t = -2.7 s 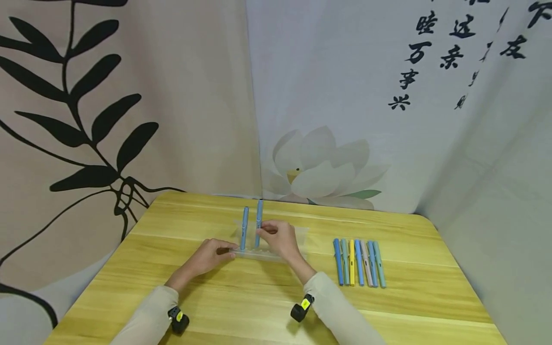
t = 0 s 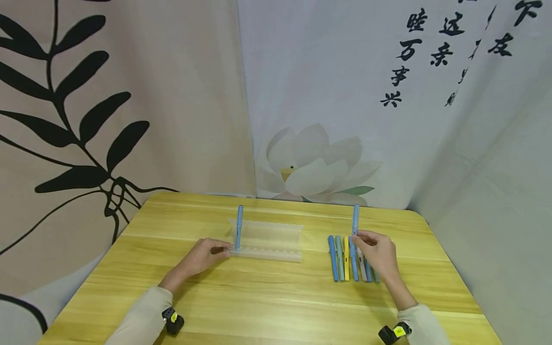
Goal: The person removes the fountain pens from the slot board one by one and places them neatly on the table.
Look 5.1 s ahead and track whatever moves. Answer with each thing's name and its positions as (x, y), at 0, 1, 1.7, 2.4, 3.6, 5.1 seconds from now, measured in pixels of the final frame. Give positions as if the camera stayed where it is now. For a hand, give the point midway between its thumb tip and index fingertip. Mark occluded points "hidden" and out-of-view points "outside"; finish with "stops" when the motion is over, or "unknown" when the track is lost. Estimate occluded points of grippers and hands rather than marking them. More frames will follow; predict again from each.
blue fountain pen: (354, 229) (380, 243) (383, 254) (383, 259) stops
right hand: (348, 234) (374, 245) (379, 257) (378, 260) (361, 242) (274, 235)

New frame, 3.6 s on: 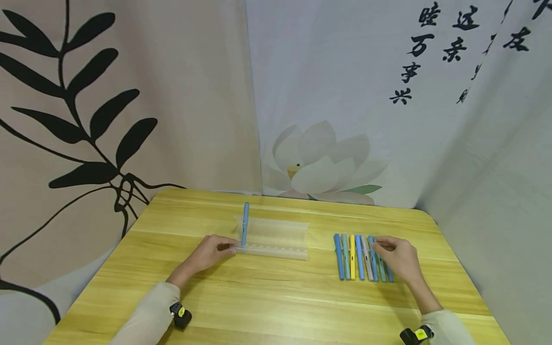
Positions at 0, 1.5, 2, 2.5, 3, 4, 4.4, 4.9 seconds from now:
blue fountain pen: (245, 224) (245, 224) (245, 224) (245, 224) (245, 225) (246, 222) (252, 219) (264, 220)
right hand: (368, 241) (280, 232) (261, 233) (248, 232) (240, 233) (239, 229) (244, 224) (257, 226)

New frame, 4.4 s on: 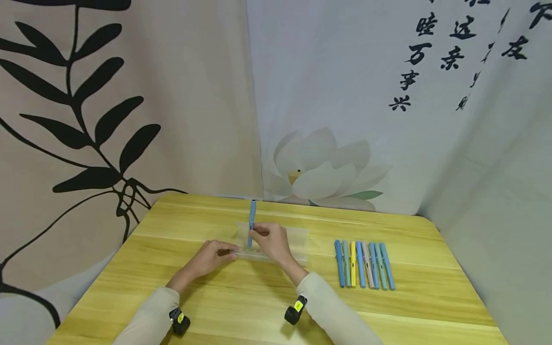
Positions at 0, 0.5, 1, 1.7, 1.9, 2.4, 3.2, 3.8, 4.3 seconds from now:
blue fountain pen: (252, 224) (264, 225) (281, 228) (312, 228) (320, 229) (342, 231) (376, 240) (395, 251) (398, 262)
right hand: (244, 229) (257, 231) (274, 233) (305, 234) (312, 234) (335, 237) (369, 245) (389, 255) (393, 265)

